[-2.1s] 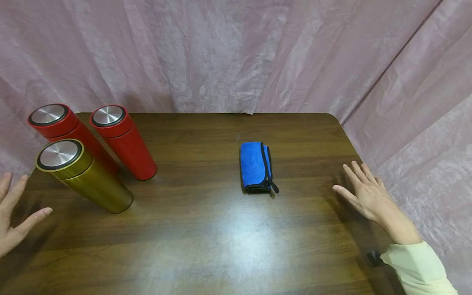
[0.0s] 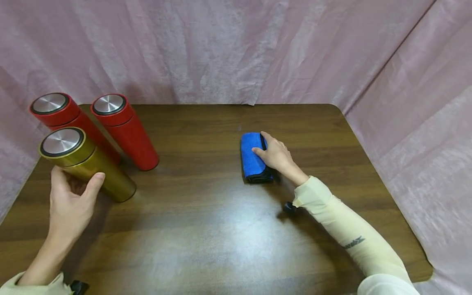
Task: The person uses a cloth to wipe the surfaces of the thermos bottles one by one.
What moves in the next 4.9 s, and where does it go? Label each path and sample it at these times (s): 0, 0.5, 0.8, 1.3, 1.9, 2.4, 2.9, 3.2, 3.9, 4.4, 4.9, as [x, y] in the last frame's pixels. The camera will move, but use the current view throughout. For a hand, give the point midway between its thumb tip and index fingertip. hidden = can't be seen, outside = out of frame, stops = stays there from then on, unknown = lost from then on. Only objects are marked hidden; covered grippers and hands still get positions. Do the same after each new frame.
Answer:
gold thermos bottle: [91, 166] [91, 166] [95, 166] [116, 167] [172, 158] [204, 149] [220, 140] [227, 137] stops
blue cloth with black trim: [255, 157] [252, 159] [252, 159] [256, 161] [271, 161] [278, 158] [285, 149] [291, 141] [292, 130] [269, 119] [272, 125]
left hand: [91, 167] [93, 167] [97, 168] [119, 168] [172, 157] [204, 145] [219, 133] [226, 130] stops
right hand: [255, 139] [250, 141] [249, 140] [259, 147] [274, 146] [282, 142] [285, 132] [291, 124] [286, 109] [262, 99] [260, 107]

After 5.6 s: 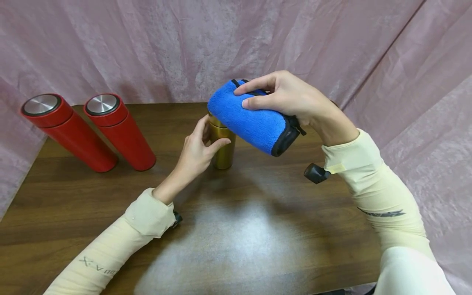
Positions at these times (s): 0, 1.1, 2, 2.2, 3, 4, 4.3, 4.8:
blue cloth with black trim: [251, 117] [270, 110] [256, 116] [252, 112] [258, 103] [269, 123] [260, 120] [252, 114]
right hand: [238, 100] [254, 93] [241, 99] [236, 95] [243, 88] [252, 105] [243, 103] [234, 97]

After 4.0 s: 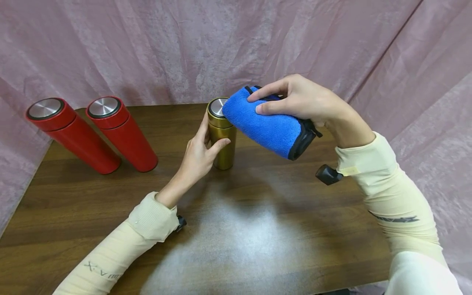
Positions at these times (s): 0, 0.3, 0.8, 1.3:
blue cloth with black trim: [268, 122] [259, 120] [251, 114] [245, 106]
right hand: [251, 105] [241, 103] [233, 97] [226, 92]

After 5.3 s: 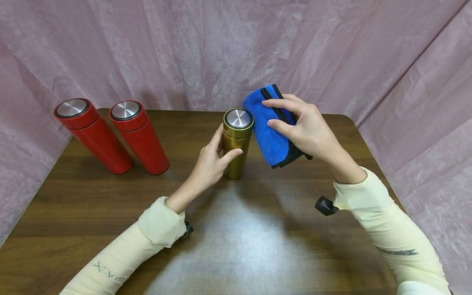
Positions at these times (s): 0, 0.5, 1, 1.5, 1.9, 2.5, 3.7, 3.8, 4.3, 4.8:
gold thermos bottle: [236, 145] [236, 144] [236, 145] [236, 144] [236, 144] [231, 138] [228, 135] [228, 135] [228, 135] [231, 136]
blue cloth with black trim: [272, 126] [268, 135] [263, 151] [260, 164] [261, 165] [275, 133] [251, 143] [252, 149] [255, 172] [263, 181]
left hand: [233, 134] [233, 134] [233, 135] [233, 134] [233, 134] [228, 123] [225, 120] [225, 120] [225, 120] [229, 122]
right hand: [263, 114] [258, 124] [252, 139] [248, 152] [248, 151] [270, 120] [246, 137] [246, 142] [248, 165] [250, 171]

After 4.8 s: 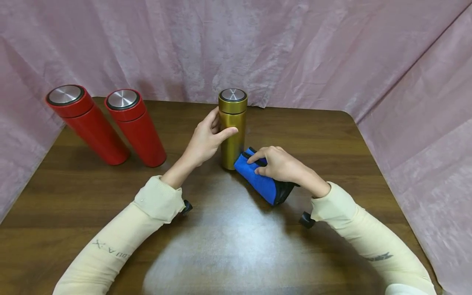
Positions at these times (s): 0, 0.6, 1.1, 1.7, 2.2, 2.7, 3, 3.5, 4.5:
gold thermos bottle: [232, 130] [234, 131] [230, 130] [228, 129] [228, 128] [227, 127] [222, 123] stops
blue cloth with black trim: [263, 176] [274, 139] [267, 121] [254, 151] [255, 172] [258, 182] [263, 181] [285, 170] [278, 149]
left hand: [230, 115] [232, 118] [226, 116] [225, 115] [225, 114] [223, 112] [216, 109] [212, 107] [206, 109]
right hand: [250, 166] [261, 124] [261, 109] [248, 142] [246, 163] [246, 171] [256, 167] [285, 159] [280, 140]

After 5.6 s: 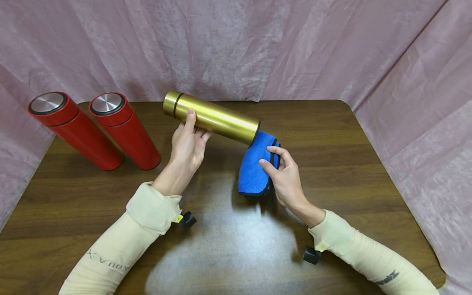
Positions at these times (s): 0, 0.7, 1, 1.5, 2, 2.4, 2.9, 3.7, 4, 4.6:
gold thermos bottle: [212, 118] [214, 122] [215, 123] [217, 124] [218, 123] [217, 123] [217, 123] [219, 124] [221, 125] [223, 123]
blue cloth with black trim: [259, 164] [265, 161] [269, 154] [274, 146] [269, 152] [263, 164] [263, 171] [275, 152] [277, 149] [272, 162]
left hand: [192, 108] [193, 114] [195, 114] [197, 115] [197, 114] [197, 114] [197, 114] [199, 114] [202, 115] [204, 113]
right hand: [261, 154] [266, 153] [270, 144] [273, 136] [269, 143] [265, 156] [261, 164] [272, 143] [275, 141] [271, 152]

